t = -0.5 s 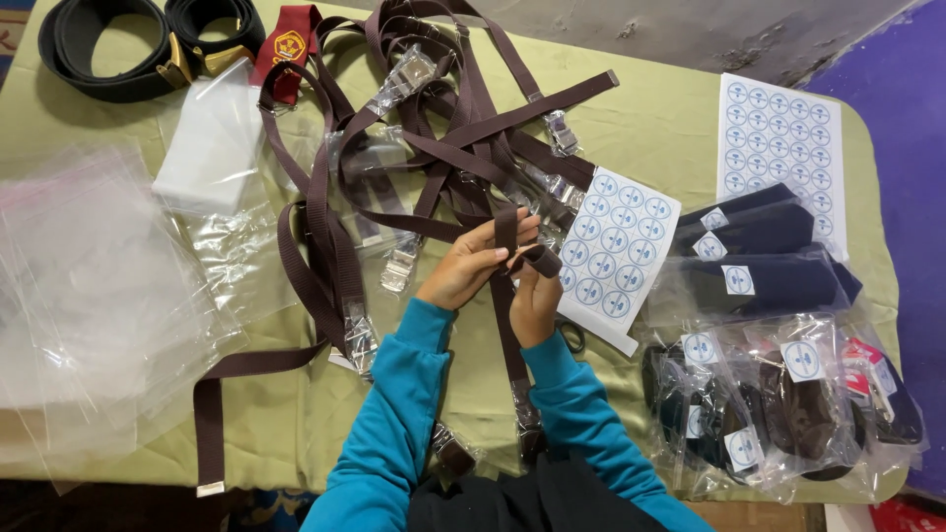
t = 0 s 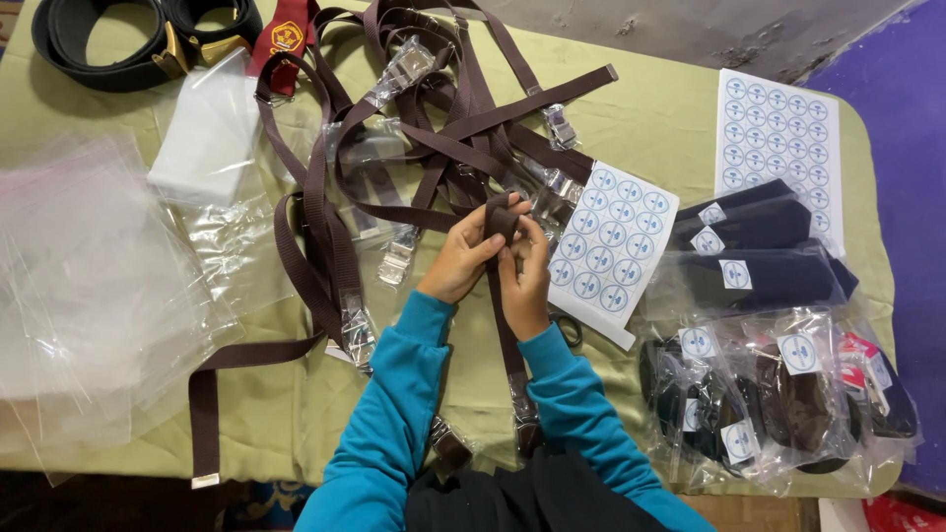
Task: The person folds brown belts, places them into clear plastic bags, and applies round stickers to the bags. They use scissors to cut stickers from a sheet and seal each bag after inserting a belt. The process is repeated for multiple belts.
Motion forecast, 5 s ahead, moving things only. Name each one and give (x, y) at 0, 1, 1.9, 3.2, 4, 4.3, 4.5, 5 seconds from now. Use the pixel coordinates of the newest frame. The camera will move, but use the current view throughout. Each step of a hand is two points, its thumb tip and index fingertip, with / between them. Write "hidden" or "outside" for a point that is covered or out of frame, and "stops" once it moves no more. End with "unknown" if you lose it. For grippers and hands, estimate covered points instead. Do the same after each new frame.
brown belt with metal buckle: (498, 222) (479, 234) (499, 251) (484, 231) (483, 230) (489, 235) (488, 233) (499, 223)
left hand: (507, 235)/(515, 194) (477, 212)/(501, 198) (493, 222)/(500, 195) (484, 213)/(496, 193) (491, 225)/(509, 193) (497, 212)/(488, 210) (494, 214)/(502, 210) (503, 232)/(503, 193)
right hand: (506, 247)/(527, 213) (516, 276)/(483, 239) (511, 293)/(503, 299) (518, 252)/(501, 244) (511, 251)/(495, 249) (507, 257)/(494, 249) (497, 252)/(496, 237) (509, 243)/(523, 220)

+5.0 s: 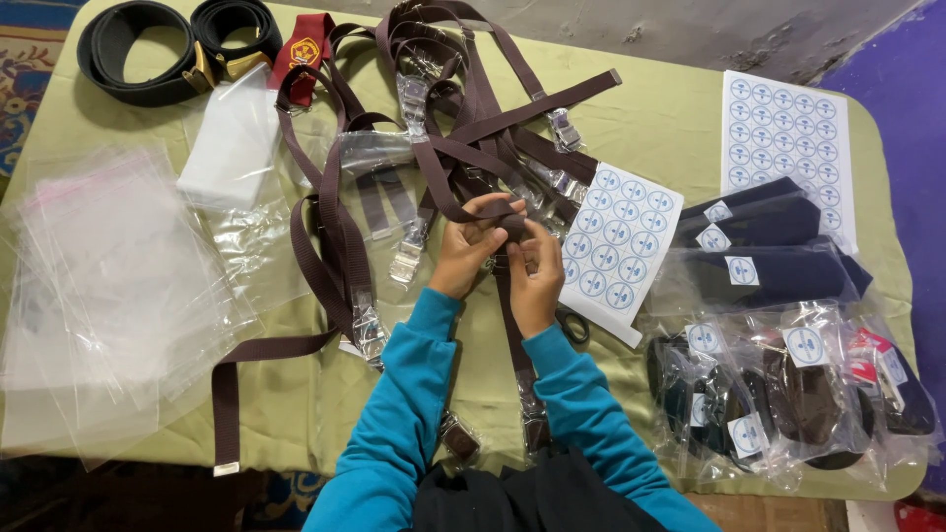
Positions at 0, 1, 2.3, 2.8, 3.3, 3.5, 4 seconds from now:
brown belt with metal buckle: (504, 222) (485, 239) (488, 231) (482, 235) (464, 238) (458, 238) (478, 241)
left hand: (508, 230)/(507, 193) (478, 211)/(483, 207) (464, 208)/(511, 202) (460, 207)/(498, 218) (420, 203)/(465, 196) (420, 199)/(459, 197) (452, 201)/(487, 208)
right hand: (515, 242)/(528, 220) (513, 251)/(490, 224) (499, 250)/(502, 234) (471, 265)/(497, 244) (463, 275)/(482, 276) (461, 280)/(478, 269) (489, 253)/(478, 239)

